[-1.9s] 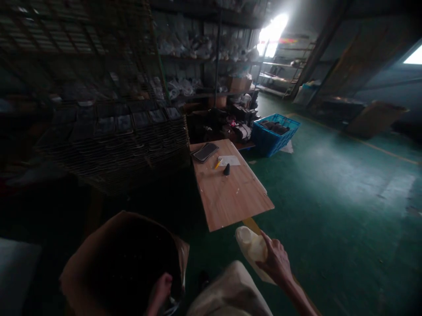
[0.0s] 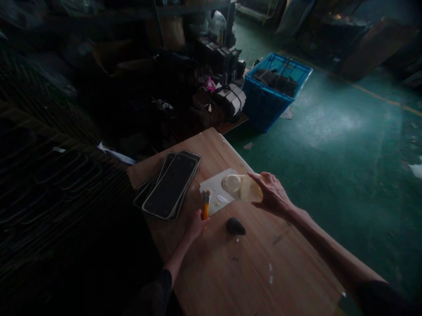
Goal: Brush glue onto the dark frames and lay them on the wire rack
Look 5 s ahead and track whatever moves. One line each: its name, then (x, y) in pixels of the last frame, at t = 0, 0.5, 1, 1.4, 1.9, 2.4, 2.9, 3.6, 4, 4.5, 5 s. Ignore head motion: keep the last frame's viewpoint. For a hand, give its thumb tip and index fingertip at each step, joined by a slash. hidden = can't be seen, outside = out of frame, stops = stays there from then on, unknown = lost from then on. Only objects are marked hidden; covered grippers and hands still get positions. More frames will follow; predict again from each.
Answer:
cream plastic glue container: (243, 187) (226, 181) (220, 180) (220, 181) (222, 179) (226, 180) stops
yellow-handled brush: (206, 208) (204, 208) (206, 207) (205, 210) (197, 232) (198, 248) (193, 245) (178, 267) outside hidden hidden
black cone-shaped cap: (235, 227) (235, 227) (235, 227) (235, 227) (235, 227) (234, 226) (238, 176) stops
left hand: (209, 218)/(205, 218) (208, 217)/(205, 218) (208, 217)/(204, 217) (206, 220)/(204, 220) (201, 243)/(195, 247) (200, 262)/(197, 264) (194, 259)/(191, 263) (180, 298)/(179, 296) unknown
right hand: (255, 199)/(251, 172) (233, 188)/(225, 165) (226, 186)/(217, 166) (225, 187)/(216, 166) (229, 187)/(223, 166) (234, 233)/(234, 222) (235, 174)/(242, 169) (159, 310)/(162, 291) unknown

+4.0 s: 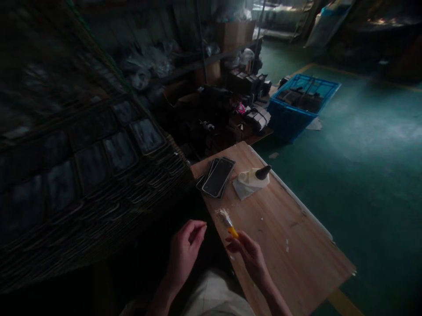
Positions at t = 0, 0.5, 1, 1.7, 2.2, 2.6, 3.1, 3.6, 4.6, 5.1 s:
yellow-handled brush: (231, 228) (227, 300) (197, 315) (147, 308) (193, 283) (167, 294) (169, 286) (172, 273) (157, 275) (152, 279)
left hand: (206, 231)/(209, 229) outside outside (96, 315)/(97, 314) unknown
right hand: (234, 241)/(229, 240) outside/(226, 305) outside outside (187, 308)/(192, 292) outside/(173, 292) (174, 305)/(174, 285) (177, 293)/(178, 273) (163, 292)/(165, 275) (162, 292)/(161, 274)

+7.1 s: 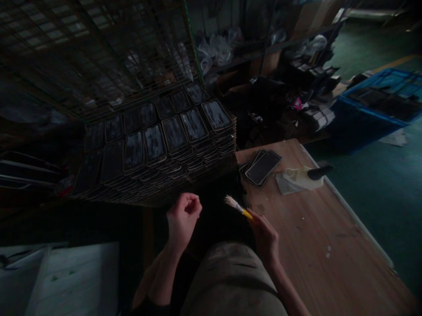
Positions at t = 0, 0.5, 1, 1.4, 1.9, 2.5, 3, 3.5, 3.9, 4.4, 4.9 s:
yellow-handled brush: (244, 212) (241, 210) (241, 210) (242, 209) (241, 208) (250, 213) (240, 217) (237, 220) (239, 221) (240, 219) (247, 219)
left hand: (198, 202)/(197, 201) (220, 210)/(219, 208) (226, 207)/(226, 206) (227, 206)/(227, 207) (223, 205)/(225, 203) (197, 196)/(195, 196) (204, 202)/(207, 206) (217, 214)/(218, 210) (223, 215)/(227, 210) (219, 209)/(221, 207) (222, 207)/(225, 204)
right hand: (252, 222)/(250, 212) (248, 219)/(245, 211) (249, 219)/(246, 209) (251, 218)/(247, 208) (251, 217)/(246, 208) (249, 220)/(246, 214) (239, 224)/(235, 221) (236, 227)/(233, 223) (238, 227)/(234, 222) (240, 225)/(237, 220) (245, 224)/(242, 224)

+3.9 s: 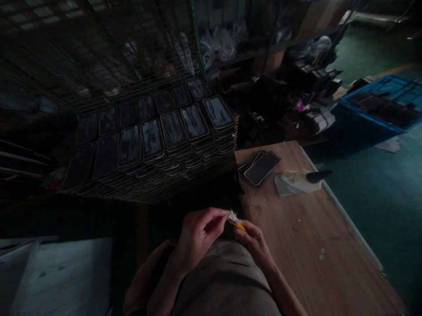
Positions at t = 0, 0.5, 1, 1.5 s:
left hand: (224, 221)/(228, 216) (219, 214)/(222, 212) (224, 213)/(226, 209) (233, 217)/(237, 211)
right hand: (237, 232)/(233, 225) (240, 230)/(236, 223) (245, 228)/(242, 228) (244, 228)/(241, 226)

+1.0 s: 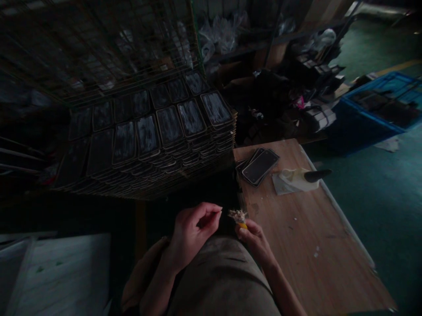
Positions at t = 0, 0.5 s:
left hand: (217, 216)/(220, 211) (226, 220)/(231, 214)

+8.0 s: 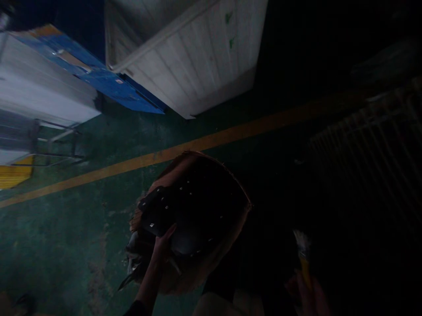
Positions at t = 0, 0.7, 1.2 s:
yellow-handled brush: hidden (196, 210) (137, 220)
stack of black studded panels: (165, 213) (102, 255) (64, 258)
left hand: (176, 223)/(170, 218) (113, 300)/(115, 263) (84, 300)/(95, 277)

